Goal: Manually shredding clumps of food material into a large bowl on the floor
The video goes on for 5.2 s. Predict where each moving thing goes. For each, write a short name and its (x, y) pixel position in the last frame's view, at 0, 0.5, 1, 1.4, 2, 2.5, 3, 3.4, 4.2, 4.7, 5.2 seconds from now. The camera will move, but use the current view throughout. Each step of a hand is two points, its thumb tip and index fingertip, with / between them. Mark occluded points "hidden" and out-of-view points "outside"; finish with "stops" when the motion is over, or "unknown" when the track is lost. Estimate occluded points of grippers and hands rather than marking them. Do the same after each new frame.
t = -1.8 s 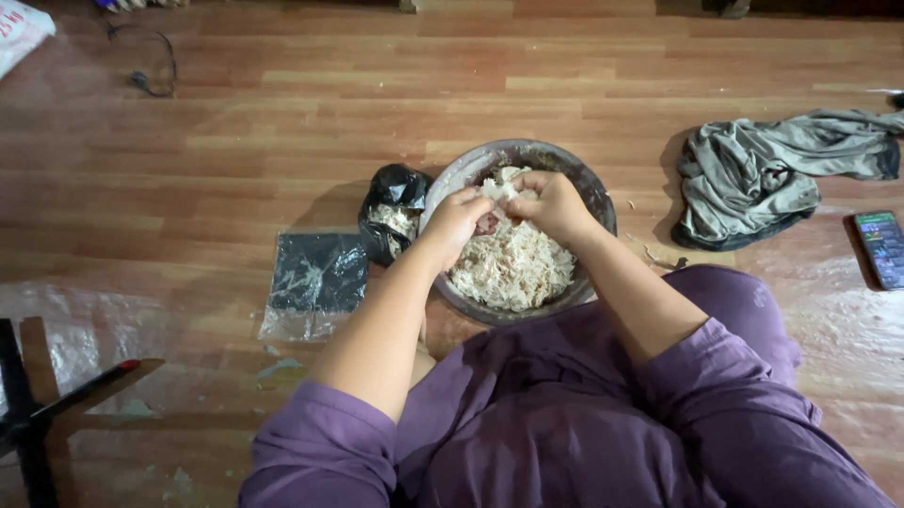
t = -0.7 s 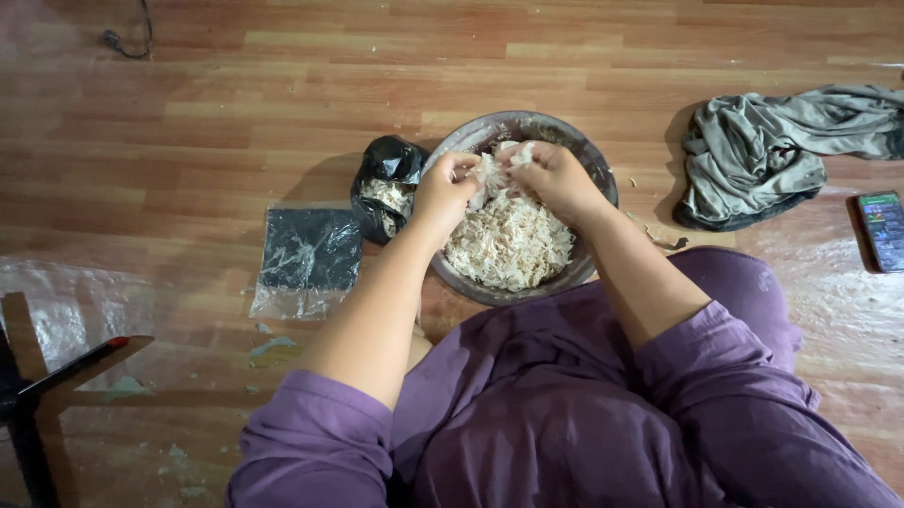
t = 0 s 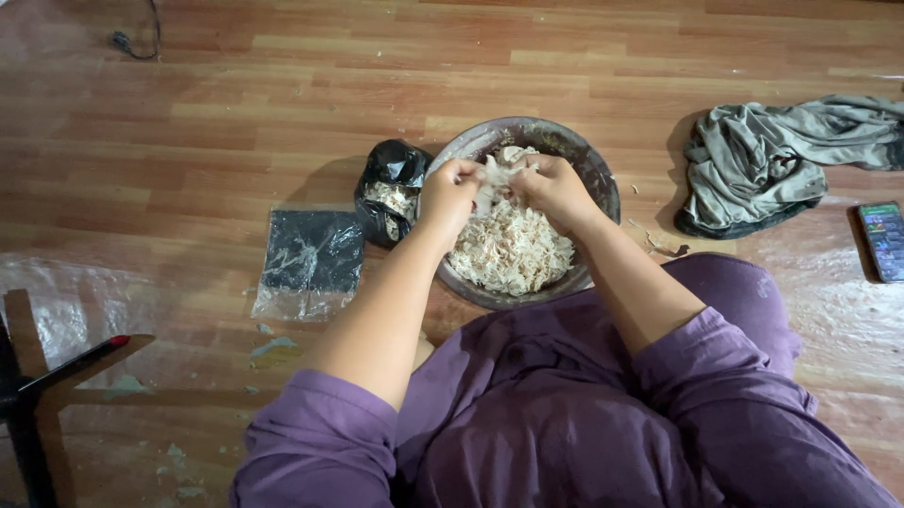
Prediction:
long white piece of cooked chicken: hidden hidden hidden hidden hidden hidden (497, 167) (506, 179) (451, 157) (463, 186) (454, 170)
left hand: (481, 177)/(482, 172) (484, 173)/(481, 170) (489, 175)/(479, 164) (483, 180)/(470, 158) (490, 179)/(482, 159) (469, 183)/(478, 173) (466, 182)/(462, 174) (456, 172)/(448, 167) (479, 156)/(451, 161) (475, 173)/(464, 156) (488, 165)/(480, 153)
right hand: (515, 178)/(511, 176) (503, 187)/(502, 177) (501, 186)/(497, 178) (514, 181)/(505, 175) (501, 186)/(502, 177) (490, 188)/(487, 179) (507, 180)/(521, 169) (508, 189)/(519, 176) (481, 169)/(480, 152) (552, 166)/(553, 164) (493, 184)/(497, 169)

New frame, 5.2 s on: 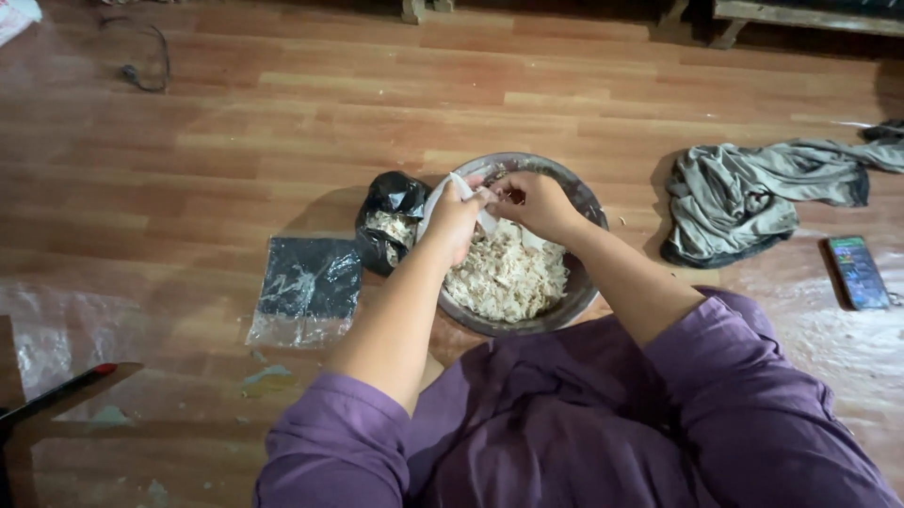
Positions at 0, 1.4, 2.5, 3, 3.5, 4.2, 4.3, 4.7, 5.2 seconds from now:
long white piece of cooked chicken: (458, 198) (471, 199) (475, 207) (472, 207) (478, 213) (477, 213) (476, 211) (474, 210) (465, 211)
left hand: (490, 193)/(481, 182) (492, 191)/(487, 186) (507, 213)/(500, 206) (493, 210)/(488, 200) (494, 209)/(488, 201) (503, 211)/(493, 207) (498, 210)/(491, 209) (489, 212)/(488, 209) (476, 206)/(478, 188)
right hand: (495, 210)/(499, 197) (515, 205)/(510, 193) (514, 203)/(506, 196) (527, 206)/(507, 184) (520, 208)/(504, 190) (512, 212)/(496, 199) (505, 212)/(494, 201) (505, 212)/(503, 206) (509, 206)/(506, 197)

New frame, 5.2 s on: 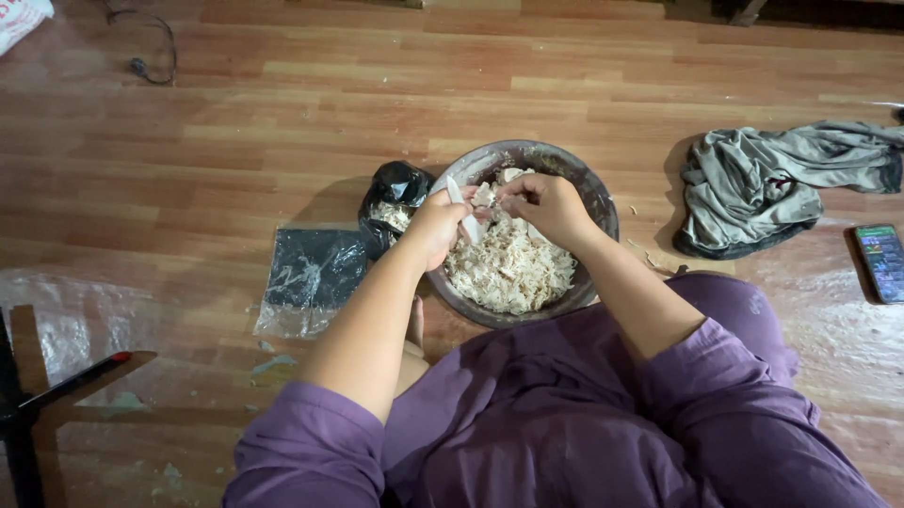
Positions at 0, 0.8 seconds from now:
long white piece of cooked chicken: (463, 209) (477, 193)
left hand: (474, 205)/(477, 186) (493, 192)/(485, 197)

